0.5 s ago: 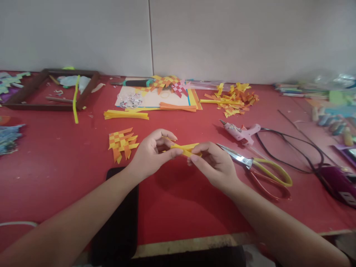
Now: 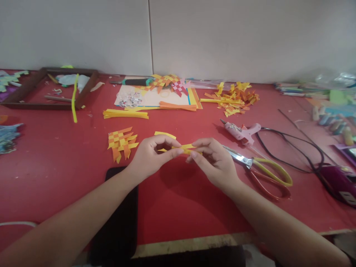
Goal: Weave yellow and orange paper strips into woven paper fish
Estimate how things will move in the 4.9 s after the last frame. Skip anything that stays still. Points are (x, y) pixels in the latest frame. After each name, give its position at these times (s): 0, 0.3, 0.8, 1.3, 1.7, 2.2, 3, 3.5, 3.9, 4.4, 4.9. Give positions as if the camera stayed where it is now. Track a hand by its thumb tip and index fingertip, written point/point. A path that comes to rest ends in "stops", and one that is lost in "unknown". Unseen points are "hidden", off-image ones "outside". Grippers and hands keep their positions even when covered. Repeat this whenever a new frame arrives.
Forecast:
yellow paper strip: (186, 149) (186, 148) (186, 147) (184, 143) (184, 143) (182, 143) (170, 138) stops
yellow paper strip: (179, 148) (179, 148) (179, 148) (179, 148) (179, 148) (179, 148) (178, 162) (179, 159) (184, 164) (180, 164) (181, 153)
left hand: (185, 152)/(179, 148) (182, 149)/(179, 142) (182, 149)/(177, 138) (176, 141)/(170, 134) (177, 140)/(169, 135) (176, 140)/(164, 140) (179, 152)/(179, 147) (178, 159)/(172, 159) (178, 150)/(173, 143) (183, 148)/(176, 141) (179, 150)/(180, 140)
right hand: (192, 153)/(194, 148) (193, 151)/(194, 148) (192, 151)/(195, 147) (193, 149)/(197, 147) (194, 146)/(197, 152) (196, 146)/(197, 151) (188, 160)/(185, 161) (188, 157)/(188, 160) (188, 159)/(186, 161) (181, 176)/(179, 177) (185, 156)/(195, 162)

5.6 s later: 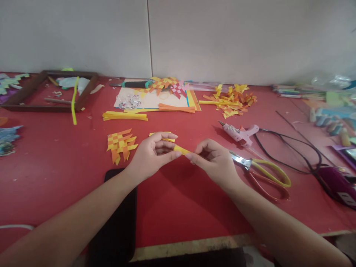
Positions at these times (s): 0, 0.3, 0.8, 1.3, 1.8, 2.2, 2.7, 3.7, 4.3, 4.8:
yellow paper strip: (181, 151) (183, 152) (183, 145) (183, 145) (181, 144) (181, 145) (178, 141) (166, 137) stops
bundle of orange paper strips: (177, 108) (177, 108) (177, 108) (177, 108) (177, 108) (177, 108) (177, 108) (166, 107) stops
left hand: (183, 153)/(175, 139) (180, 147)/(173, 139) (174, 141)/(168, 136) (176, 143)/(169, 136) (174, 142)/(167, 135) (174, 140)/(166, 135) (170, 137)/(162, 134) (164, 137)/(164, 136) stops
right hand: (186, 153)/(198, 156) (185, 154)/(198, 155) (192, 148)/(197, 147) (194, 146)/(197, 147) (192, 149)/(197, 148) (193, 148)/(196, 148) (189, 142)/(192, 142) (172, 110)/(167, 104) (174, 106)/(169, 100) (166, 109)/(168, 107)

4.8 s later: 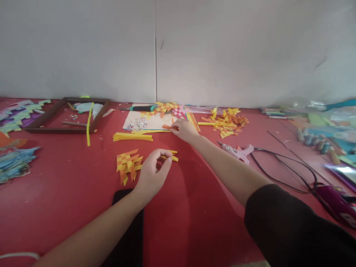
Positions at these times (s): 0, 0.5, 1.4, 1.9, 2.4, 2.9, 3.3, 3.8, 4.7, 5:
orange paper strip: hidden hidden hidden hidden hidden hidden (204, 186) (201, 165) (204, 188) (215, 197)
bundle of orange paper strips: (169, 128) (169, 127) (170, 127) (170, 127) (183, 132) stops
left hand: (170, 158)/(171, 158) (170, 158)/(171, 158) (170, 158)/(171, 158) (170, 157)/(171, 158) (170, 157)/(170, 157) (172, 158)/(172, 158) (182, 162)/(183, 167) (187, 169)/(183, 168) (192, 182)/(185, 186) (193, 180)/(186, 184)

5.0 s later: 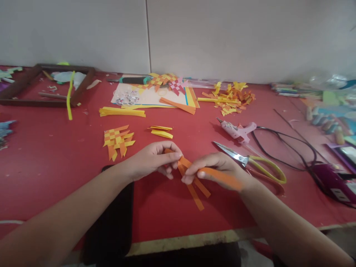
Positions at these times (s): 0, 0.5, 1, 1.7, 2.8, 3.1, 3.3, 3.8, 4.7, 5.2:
orange paper strip: (207, 172) (186, 153) (183, 155) (187, 152) (187, 148) (187, 149) (191, 143) stops
orange paper strip: (197, 182) (197, 182) (197, 182) (197, 182) (197, 182) (197, 182) (197, 182) (195, 174) (181, 159) (188, 158)
left hand: (185, 155)/(178, 160) (184, 153)/(183, 143) (188, 164)/(185, 148) (185, 153)/(177, 148) (181, 146)/(174, 143) (181, 146)/(174, 141) (176, 142)/(173, 138) (175, 158)/(171, 154) (180, 162)/(180, 160) (177, 143)/(172, 147)
right hand: (196, 175)/(187, 178) (188, 160)/(196, 170) (186, 158)/(200, 163) (193, 152)/(195, 140) (197, 146)/(201, 139) (196, 147)/(198, 139) (199, 144)/(201, 141) (201, 147)/(198, 149) (185, 162)/(187, 166) (188, 165)/(197, 175)

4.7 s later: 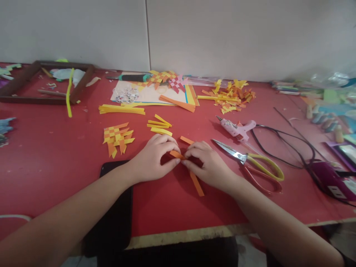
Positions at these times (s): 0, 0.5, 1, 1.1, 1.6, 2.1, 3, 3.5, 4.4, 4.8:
orange paper strip: (180, 156) (187, 155) (184, 159) (185, 160) (181, 156) (182, 155) (187, 149) (184, 146) (190, 136) (190, 135)
orange paper strip: (196, 182) (196, 182) (196, 182) (196, 182) (196, 182) (196, 182) (196, 182) (196, 182) (196, 182) (190, 168)
left hand: (179, 159)/(179, 157) (176, 140)/(171, 144) (180, 147)/(175, 140) (182, 148)/(178, 142) (187, 154)/(185, 148) (177, 164)/(189, 150) (181, 144)/(183, 137) (181, 145)/(182, 140) (180, 150)/(174, 147) (178, 166)/(173, 163)
right hand: (185, 160)/(186, 163) (187, 162)/(196, 172) (196, 172)/(191, 172) (192, 169)/(190, 169) (185, 159)/(189, 166) (186, 156)/(195, 165) (191, 156)/(193, 143) (193, 148)/(199, 147) (202, 139)/(205, 138) (195, 146)/(193, 144)

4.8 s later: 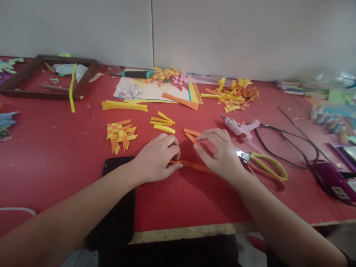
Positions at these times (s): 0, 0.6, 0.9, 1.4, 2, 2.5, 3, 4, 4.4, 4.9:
yellow paper strip: (165, 129) (165, 129) (165, 129) (165, 129) (165, 129) hidden hidden (171, 132) (176, 136) (175, 149)
yellow paper strip: (166, 118) (166, 118) (166, 118) (166, 118) (166, 118) (166, 118) (166, 118) (168, 120) (168, 128) (172, 132)
orange paper strip: (191, 139) (191, 139) (191, 139) (191, 139) (191, 139) (191, 139) (191, 139) (188, 131) (198, 140) (194, 135)
orange paper strip: (192, 133) (192, 133) (192, 133) (192, 133) (192, 133) (192, 133) (192, 133) (203, 122) (209, 121) (209, 121)
orange paper strip: (192, 165) (192, 166) (184, 163) (186, 145) (187, 146) (187, 142) (187, 142) (195, 132) (197, 129) (199, 130)
left hand: (181, 163)/(175, 160) (183, 145)/(176, 139) (185, 146)/(180, 134) (182, 147)/(177, 140) (184, 143)/(179, 139) (180, 137)/(177, 135) (181, 138)/(175, 137) (172, 143)/(169, 125) (175, 147)/(173, 133) (168, 143)/(173, 134)
right hand: (197, 144)/(196, 142) (198, 168)/(184, 174) (185, 174)/(181, 178) (191, 151)/(194, 157) (190, 150)/(196, 151) (193, 147)/(199, 144) (196, 145)/(201, 143) (191, 146)/(186, 135) (195, 143)/(190, 136) (189, 158)/(175, 149)

